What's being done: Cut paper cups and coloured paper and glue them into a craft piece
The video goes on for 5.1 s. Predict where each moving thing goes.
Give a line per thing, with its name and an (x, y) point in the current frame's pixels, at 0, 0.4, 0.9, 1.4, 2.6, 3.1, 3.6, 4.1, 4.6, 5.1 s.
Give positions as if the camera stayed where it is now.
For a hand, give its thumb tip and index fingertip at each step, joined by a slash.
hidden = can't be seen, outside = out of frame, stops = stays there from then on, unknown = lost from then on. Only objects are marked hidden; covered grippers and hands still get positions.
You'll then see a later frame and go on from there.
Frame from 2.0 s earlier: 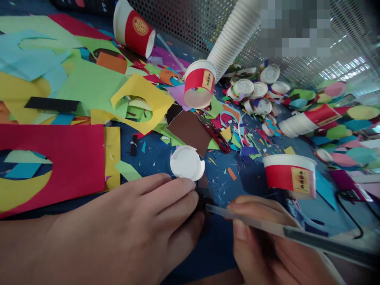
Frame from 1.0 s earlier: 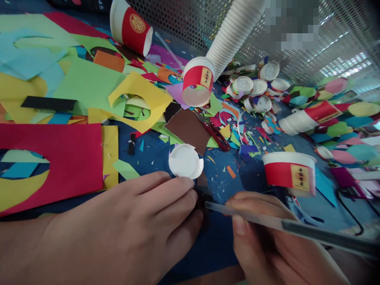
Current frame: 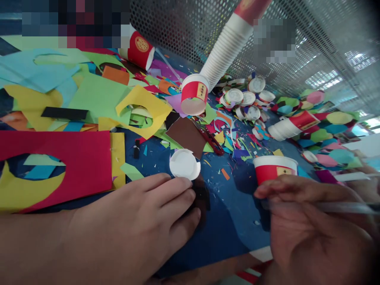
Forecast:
clear pen with black core: (321, 207) (226, 176) (233, 167) (229, 163) (233, 173) stops
left hand: (186, 254)/(199, 210) (194, 274)/(191, 220) (188, 273)/(191, 219) (188, 271)/(195, 219) (202, 281)/(199, 212) (184, 270)/(199, 210) (185, 267)/(194, 210) (184, 258)/(195, 208) (182, 231)/(196, 211) (182, 228)/(199, 210)
right hand: (305, 198)/(311, 211) (210, 185)/(228, 201) (224, 173)/(224, 180) (229, 173)/(229, 168) (215, 228)/(202, 211) (214, 229)/(202, 210) (214, 229)/(200, 207) (216, 231)/(201, 211) (215, 227)/(200, 209) (219, 225)/(203, 209)

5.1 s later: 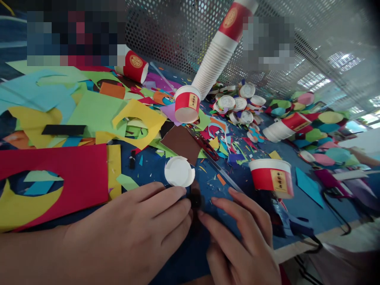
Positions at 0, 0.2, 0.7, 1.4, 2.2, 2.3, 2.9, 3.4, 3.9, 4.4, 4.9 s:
white paper cup bottom: (179, 172) (179, 172) (179, 172) (174, 173) (188, 235) (188, 234) (186, 225) (186, 229) (187, 235) (188, 234) (189, 231)
brown and black paper cross: (196, 201) (196, 201) (196, 210) (206, 206) (189, 203) (188, 203) (185, 214) (184, 217) (185, 222) stops
left hand: (178, 236)/(194, 217) (179, 235)/(195, 217) (193, 277)/(185, 239) (172, 185)/(178, 144) (171, 234)/(228, 190) (170, 233)/(229, 191) (168, 238)/(229, 213) (167, 240)/(237, 222) unknown
right hand: (216, 232)/(199, 216) (214, 231)/(199, 215) (207, 230)/(202, 225) (229, 224)/(219, 231) (204, 206)/(210, 216) (202, 205)/(208, 210) (196, 205)/(198, 187) (187, 212)/(184, 200) (185, 213)/(189, 208) (181, 213)/(189, 208) (181, 210)/(186, 205)

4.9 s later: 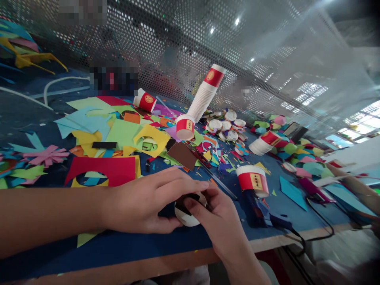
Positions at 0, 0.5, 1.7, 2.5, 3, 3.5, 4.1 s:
white paper cup bottom: (190, 209) (192, 207) (202, 200) (193, 188) (194, 187) (196, 189) (194, 199)
brown and black paper cross: (187, 203) (188, 201) (197, 197) (188, 191) (189, 186) (191, 187) (191, 198)
left hand: (179, 215)/(212, 189) (179, 214)/(207, 185) (193, 202)/(194, 172) (183, 176)/(189, 175) unknown
right hand: (184, 197)/(187, 196) (187, 198)/(188, 189) (199, 186)/(202, 192) (188, 198)/(189, 190) (187, 201)/(195, 179) (188, 200)/(196, 180) (195, 194)/(195, 190)

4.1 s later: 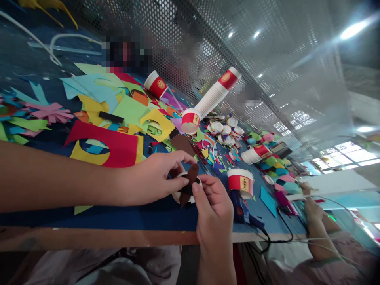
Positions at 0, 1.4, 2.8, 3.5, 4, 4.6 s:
white paper cup bottom: (186, 188) (185, 176) stops
brown and black paper cross: (189, 184) (193, 150) (206, 158) (207, 163) (209, 164) (205, 161)
dark red snips: (201, 157) (201, 146) (219, 176) (221, 182) (221, 184) (222, 186)
left hand: (189, 180)/(194, 170) (197, 137)/(191, 127) (213, 148)/(212, 116) (215, 151)/(214, 118) (219, 154)/(219, 118) (215, 152)/(213, 123)
right hand: (193, 181)/(193, 179) (198, 143)/(201, 141) (227, 167)/(203, 181) (228, 170)/(206, 185) (233, 172)/(209, 186) (231, 172)/(206, 180)

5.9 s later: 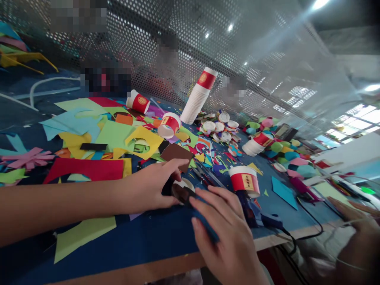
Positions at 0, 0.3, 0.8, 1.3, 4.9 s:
white paper cup bottom: (183, 192) (181, 195) (179, 198) (177, 196) (182, 185)
brown and black paper cross: (183, 193) (180, 194) (176, 196) (175, 194) hidden
left hand: (179, 199)/(189, 162) (179, 208)/(189, 163) (174, 212)/(187, 169) (173, 209)/(188, 169) (176, 194)/(188, 165)
right hand: (198, 212)/(190, 197) (188, 226)/(180, 201) (183, 226)/(175, 199) (180, 225)/(172, 197) unknown

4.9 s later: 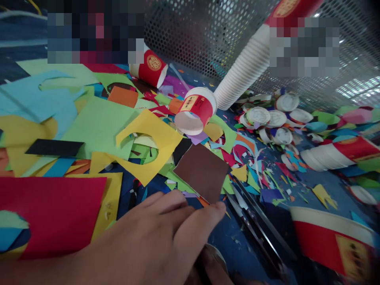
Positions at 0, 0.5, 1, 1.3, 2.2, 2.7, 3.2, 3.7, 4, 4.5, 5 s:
white paper cup bottom: (213, 260) (197, 271) (206, 178) (210, 173) (192, 184) (184, 192) (198, 177) (200, 189) (196, 195) (196, 193) (197, 199)
brown and black paper cross: hidden (202, 263) (211, 177) (197, 167) (198, 187) (189, 187) (201, 171) (202, 180) (198, 186) (198, 187) (198, 195)
left hand: (195, 267)/(228, 210) outside/(233, 205) unknown

